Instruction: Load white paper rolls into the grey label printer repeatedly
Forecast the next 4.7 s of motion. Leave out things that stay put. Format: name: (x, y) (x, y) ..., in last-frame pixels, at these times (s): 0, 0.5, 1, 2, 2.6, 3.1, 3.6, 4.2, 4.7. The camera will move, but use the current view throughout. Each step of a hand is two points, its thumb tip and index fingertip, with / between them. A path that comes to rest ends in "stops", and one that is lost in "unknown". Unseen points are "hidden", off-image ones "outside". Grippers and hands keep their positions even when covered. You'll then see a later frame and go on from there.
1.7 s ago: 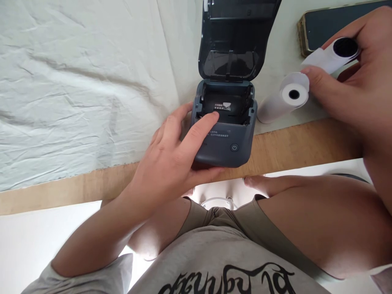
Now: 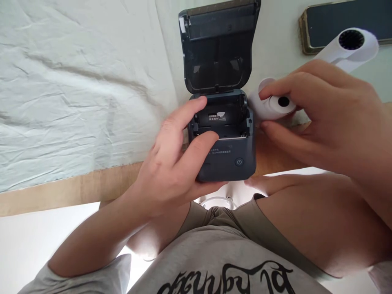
white paper roll with narrow core: (273, 102) (271, 106) (269, 107) (275, 97) (284, 94) (228, 96) (223, 113) (224, 128) (223, 130)
left hand: (228, 172)/(222, 141) (228, 173)/(226, 144) (230, 170)/(226, 143) (225, 168)/(222, 135) (228, 169)/(220, 141) (233, 175)/(198, 99) (226, 185)/(197, 106) (211, 152)/(196, 113) (207, 155)/(196, 109)
right hand: (265, 120)/(255, 99) (259, 126)/(247, 89) (256, 129)/(249, 90) (255, 123)/(245, 91) (263, 114)/(249, 82) (224, 109)/(221, 95) (228, 106)/(228, 110) (237, 156)/(227, 154) (254, 102)/(253, 50)

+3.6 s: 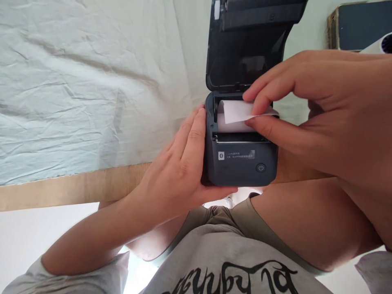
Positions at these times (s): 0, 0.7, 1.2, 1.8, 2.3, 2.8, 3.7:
white paper roll with narrow core: (242, 116) (245, 133) (243, 135) (247, 151) stops
left hand: (240, 192)/(219, 107) (230, 157)/(214, 114) (224, 160)/(215, 110) (230, 174)/(236, 122) (228, 171)/(236, 123) (233, 194)/(216, 109) (244, 190)/(216, 114)
right hand: (254, 110)/(251, 113) (262, 165)/(250, 161) (287, 107)/(289, 49) (258, 124)/(244, 94) (256, 128)/(238, 87) (283, 129)/(259, 96) (283, 134)/(267, 87)

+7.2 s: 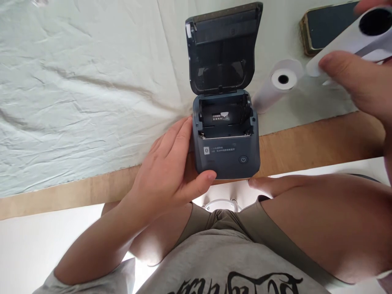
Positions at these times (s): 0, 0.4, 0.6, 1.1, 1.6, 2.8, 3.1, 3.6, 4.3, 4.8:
white paper roll with wide black core: hidden hidden (223, 98) (224, 116) (224, 108) (229, 124) (228, 127) (229, 128) (232, 144) (232, 144)
left hand: (219, 173)/(197, 117) (219, 176)/(196, 117) (222, 177)/(195, 119) (219, 176)/(199, 115) (213, 173)/(216, 135) (217, 171)/(217, 123) (218, 169)/(221, 136) (215, 171)/(221, 142) (220, 175)/(217, 124) (222, 175)/(216, 126)

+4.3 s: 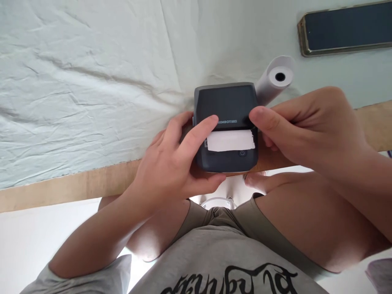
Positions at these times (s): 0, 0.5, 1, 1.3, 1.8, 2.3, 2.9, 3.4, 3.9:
left hand: (219, 170)/(216, 119) (220, 171)/(216, 121) (227, 175)/(200, 104) (224, 173)/(205, 109) (227, 175)/(203, 113) (223, 169)/(201, 110) (229, 163)/(206, 117) (210, 156)/(200, 114) (215, 161)/(199, 111)

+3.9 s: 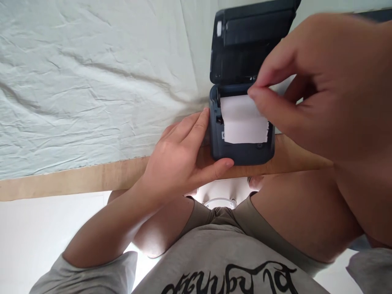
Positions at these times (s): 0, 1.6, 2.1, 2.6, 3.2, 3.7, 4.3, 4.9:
white paper roll with wide black core: (244, 113) hidden hidden hidden (368, 49) (368, 49) (368, 49) hidden
white paper roll with narrow core: (296, 81) (296, 81) (296, 81) (296, 81) (288, 92) (288, 91) (288, 89) (315, 52)
left hand: (231, 159)/(215, 109) (235, 160)/(218, 97) (239, 159)/(225, 99) (236, 157)/(225, 101) (238, 160)/(224, 101) (239, 160)/(223, 101) (234, 160)/(225, 99) (241, 164)/(220, 94)

